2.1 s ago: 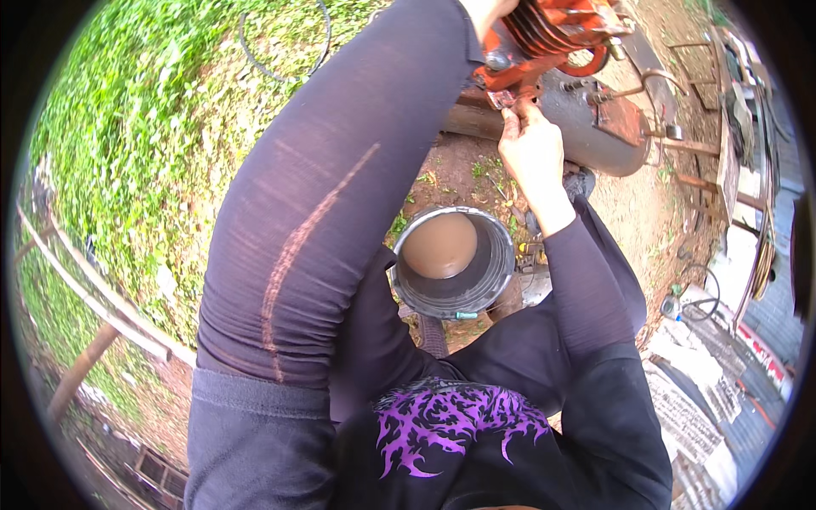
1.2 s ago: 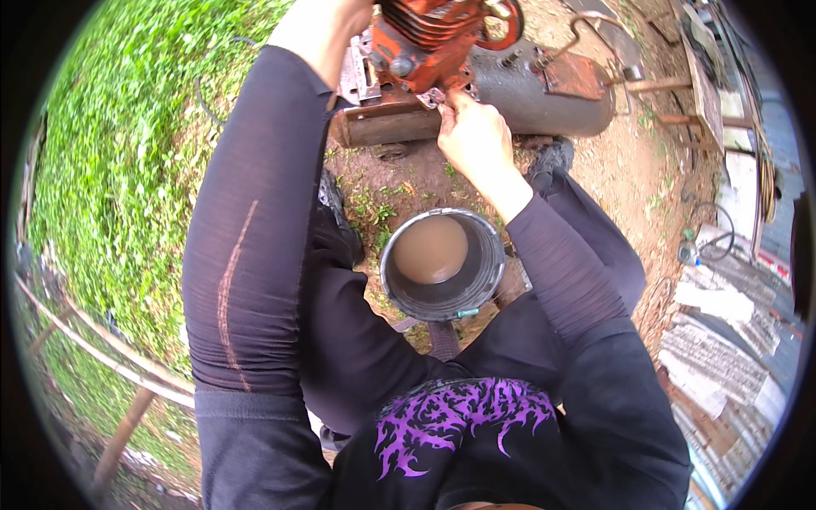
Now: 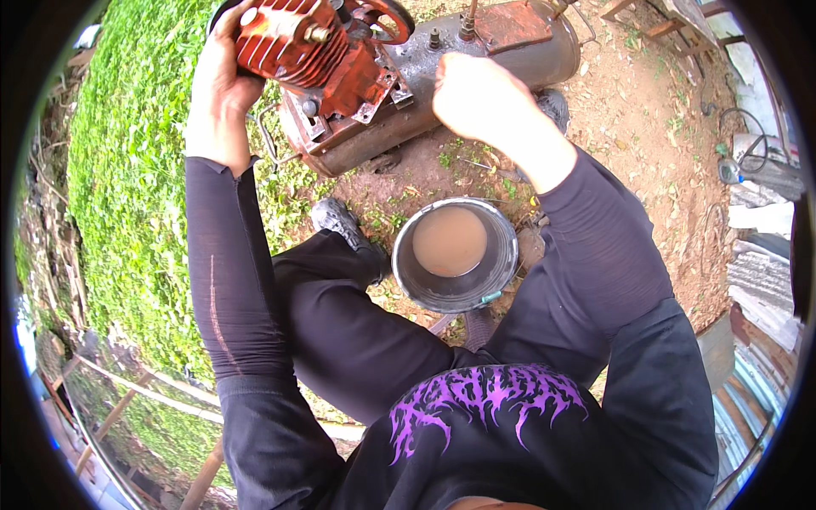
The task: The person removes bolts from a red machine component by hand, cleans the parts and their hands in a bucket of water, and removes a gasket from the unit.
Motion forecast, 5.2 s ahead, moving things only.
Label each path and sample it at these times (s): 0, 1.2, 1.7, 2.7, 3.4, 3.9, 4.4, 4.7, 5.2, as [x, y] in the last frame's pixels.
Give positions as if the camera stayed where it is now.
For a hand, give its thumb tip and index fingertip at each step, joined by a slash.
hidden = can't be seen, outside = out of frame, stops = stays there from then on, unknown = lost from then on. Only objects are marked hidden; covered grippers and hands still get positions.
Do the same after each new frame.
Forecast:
small thin metal tool: hidden [387, 84] [381, 71] [391, 80] [389, 79] [388, 78] [380, 62] [380, 71] [395, 70]
left hand: [244, 2]/outside [218, 16]/[239, 6] [211, 21]/[227, 12] [215, 18]/[235, 6] [217, 17]/[236, 5] [218, 15]/[237, 3] stops
right hand: [447, 83]/[452, 81] [395, 102]/[393, 87] [388, 90]/[393, 89] [398, 86]/[398, 83] [398, 88]/[398, 82] [390, 95]/[393, 90] [387, 74]/[391, 69] [386, 81]/[394, 79] [400, 71]/[404, 66]

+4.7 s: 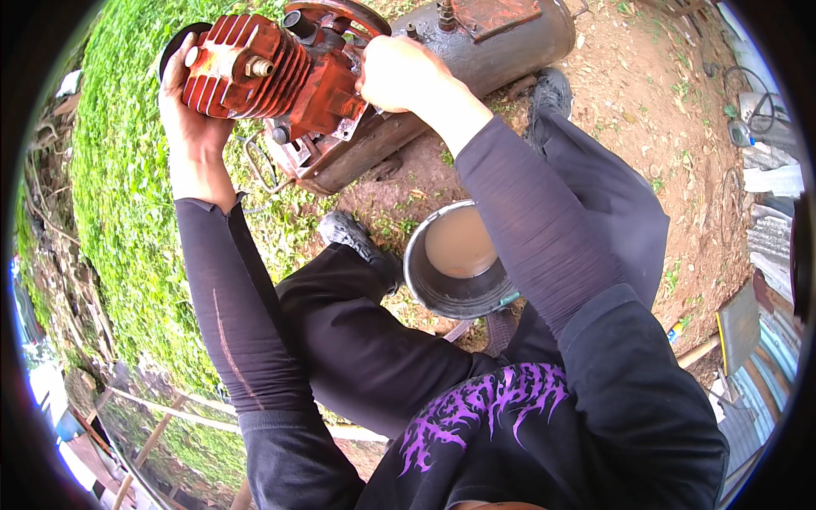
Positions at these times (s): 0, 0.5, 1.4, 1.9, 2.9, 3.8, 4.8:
small thin metal tool: [358, 76] [374, 74] [312, 41] [315, 54] [292, 62] [286, 82] [302, 71]
right hand: [366, 87]/[375, 82] [380, 74]/[384, 67] [326, 45]/[331, 46] [312, 57]/[319, 56] [305, 63]/[310, 65] [295, 84]/[301, 83] [301, 61]/[306, 63]

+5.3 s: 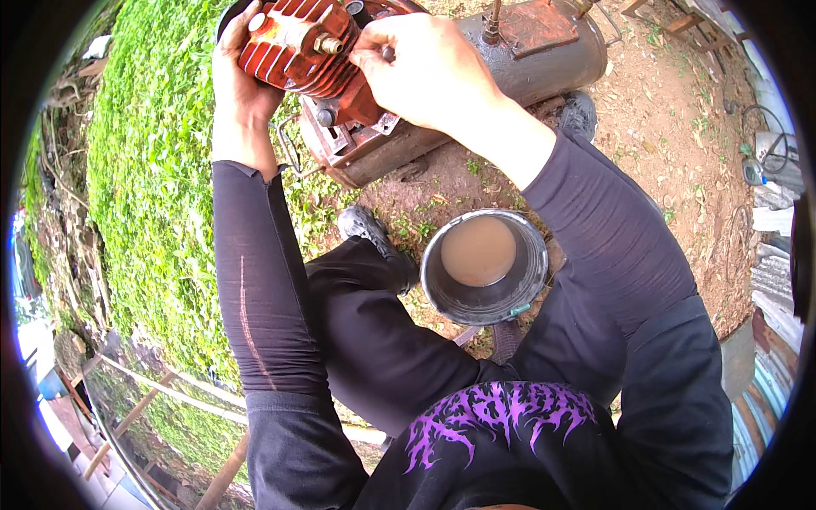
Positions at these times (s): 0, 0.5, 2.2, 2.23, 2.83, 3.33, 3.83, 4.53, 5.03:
small thin metal tool: [370, 54] [363, 56] [352, 67] [349, 76] [365, 43] [361, 55] [380, 17] outside hidden
right hand: [372, 46]/[376, 49] [363, 58]/[363, 58] [342, 78]/[347, 76] [342, 77]/[348, 75] [359, 44]/[365, 47] [359, 58]/[366, 58] [388, 22]/[393, 24] outside outside

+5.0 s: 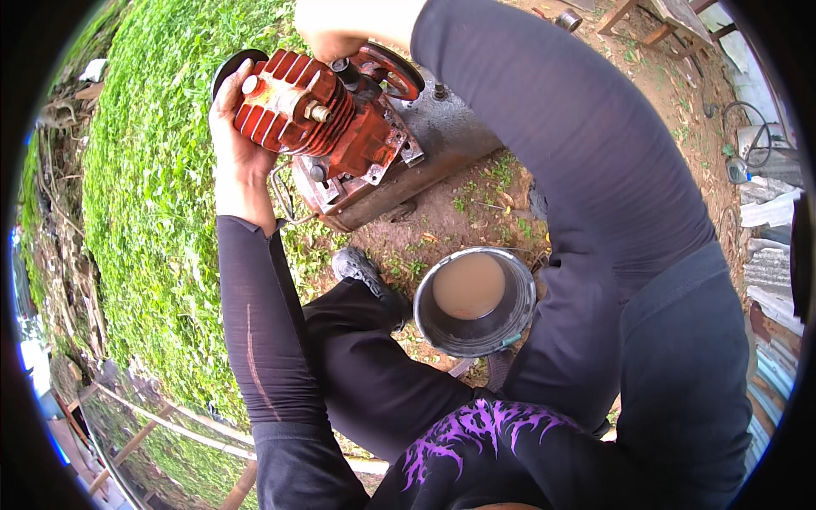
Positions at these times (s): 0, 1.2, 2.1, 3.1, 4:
right hand: [330, 44]/[333, 38] [350, 50]/[351, 39] [341, 50]/[351, 57] [326, 50]/[331, 46] [348, 44]/[354, 38]

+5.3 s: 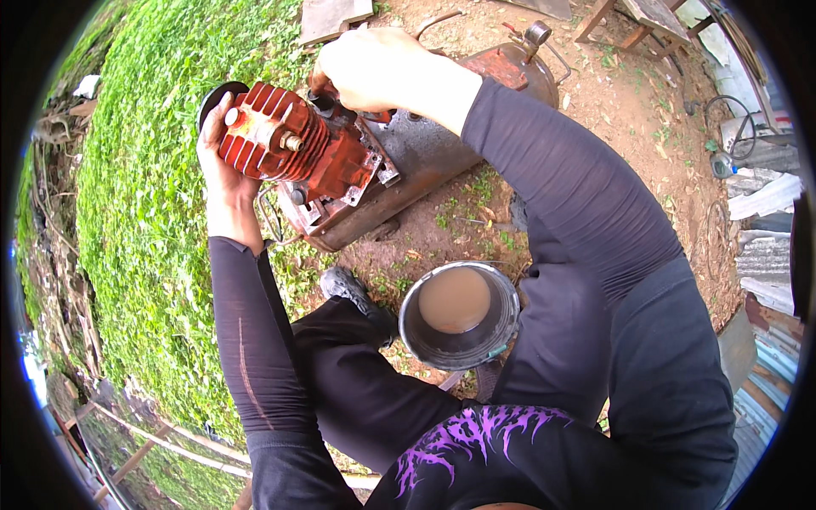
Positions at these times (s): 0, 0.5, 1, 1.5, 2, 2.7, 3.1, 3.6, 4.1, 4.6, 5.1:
small thin metal tool: hidden hidden [356, 138] [374, 131] hidden hidden hidden [347, 115] [354, 115] [356, 106] [356, 106]
left hand: [218, 105]/[231, 96] [212, 112]/[227, 100] [220, 105]/[233, 97] [215, 109]/[231, 95] [224, 97]/[238, 84] [208, 111]/[224, 97] [229, 92]/[244, 83] [217, 108]/[234, 93] stops
right hand: [343, 80]/[328, 78] [341, 91]/[321, 85] [358, 147]/[377, 154] [370, 136]/[373, 148] [454, 298]/[457, 302] [461, 298]/[461, 294] [453, 279]/[455, 277] [362, 119]/[363, 110] [370, 122]/[367, 119] [368, 110]/[370, 109] [369, 117]/[369, 110]

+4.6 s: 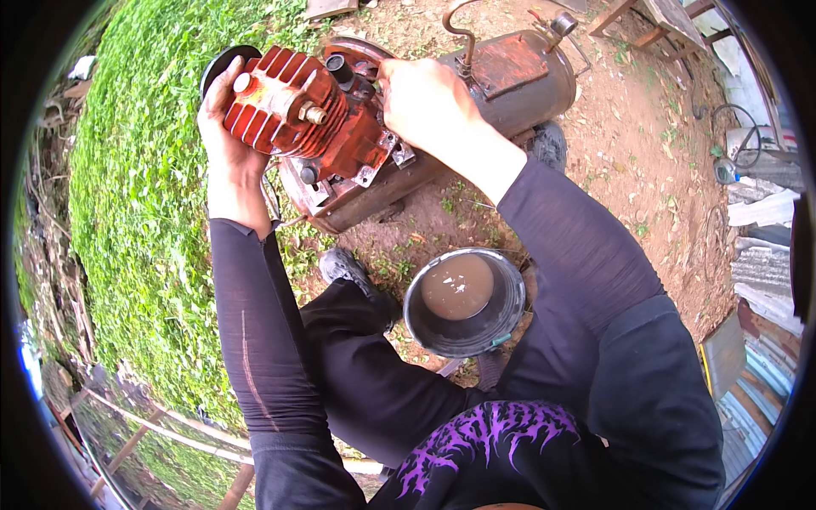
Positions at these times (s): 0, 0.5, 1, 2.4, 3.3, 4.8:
left hand: [222, 72]/[240, 58] [222, 74]/[239, 60] [222, 74]/[240, 59] [208, 79]/[227, 64] stops
right hand: [389, 85]/[390, 85] [390, 93]/[389, 85] [397, 98]/[397, 91] [374, 107]/[371, 104] [356, 102]/[364, 80] [353, 106]/[357, 88]

